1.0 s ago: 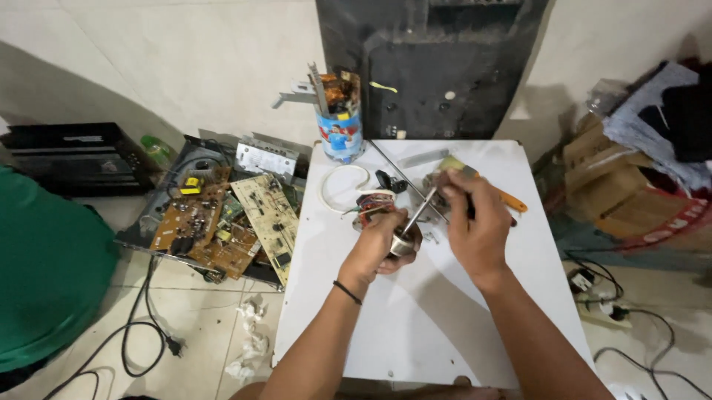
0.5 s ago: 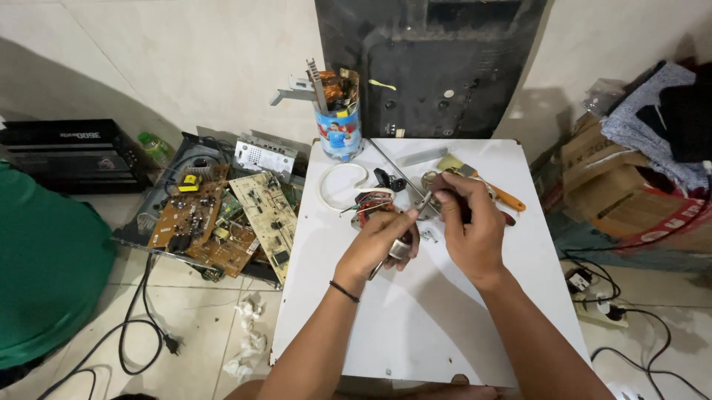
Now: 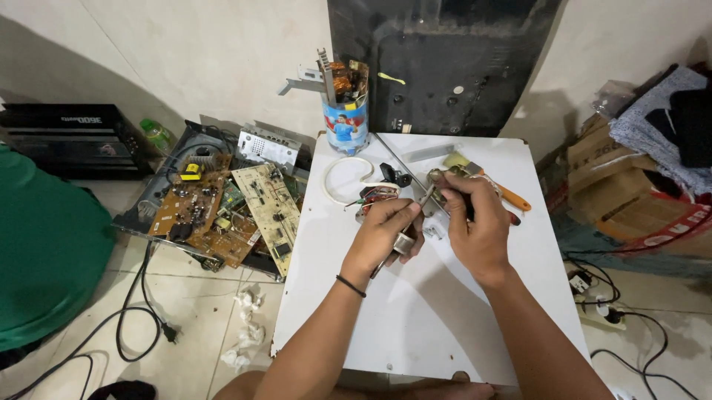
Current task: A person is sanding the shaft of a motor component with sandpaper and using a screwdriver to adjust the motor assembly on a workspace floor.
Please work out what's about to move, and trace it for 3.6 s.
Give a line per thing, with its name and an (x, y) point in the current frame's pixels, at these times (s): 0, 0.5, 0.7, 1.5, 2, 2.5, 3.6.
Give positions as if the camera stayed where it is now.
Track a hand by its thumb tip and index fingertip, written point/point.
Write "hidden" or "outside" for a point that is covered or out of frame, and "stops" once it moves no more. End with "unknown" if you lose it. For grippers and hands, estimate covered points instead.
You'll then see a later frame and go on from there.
metal motor rotor with shaft: (403, 242) (403, 241) (401, 239) (396, 238) (395, 239) (394, 238) (385, 234)
left hand: (417, 207)/(421, 227) (418, 209)/(424, 229) (412, 206)/(421, 225) (409, 209)/(417, 227) (408, 208)/(418, 226) (409, 206)/(417, 225) (401, 197)/(405, 216)
right hand: (448, 186)/(448, 177) (439, 188)/(441, 183) (434, 189)/(435, 184) (432, 190)/(432, 187) (431, 191)/(431, 188) (430, 190)/(430, 187) (458, 171)/(447, 169)

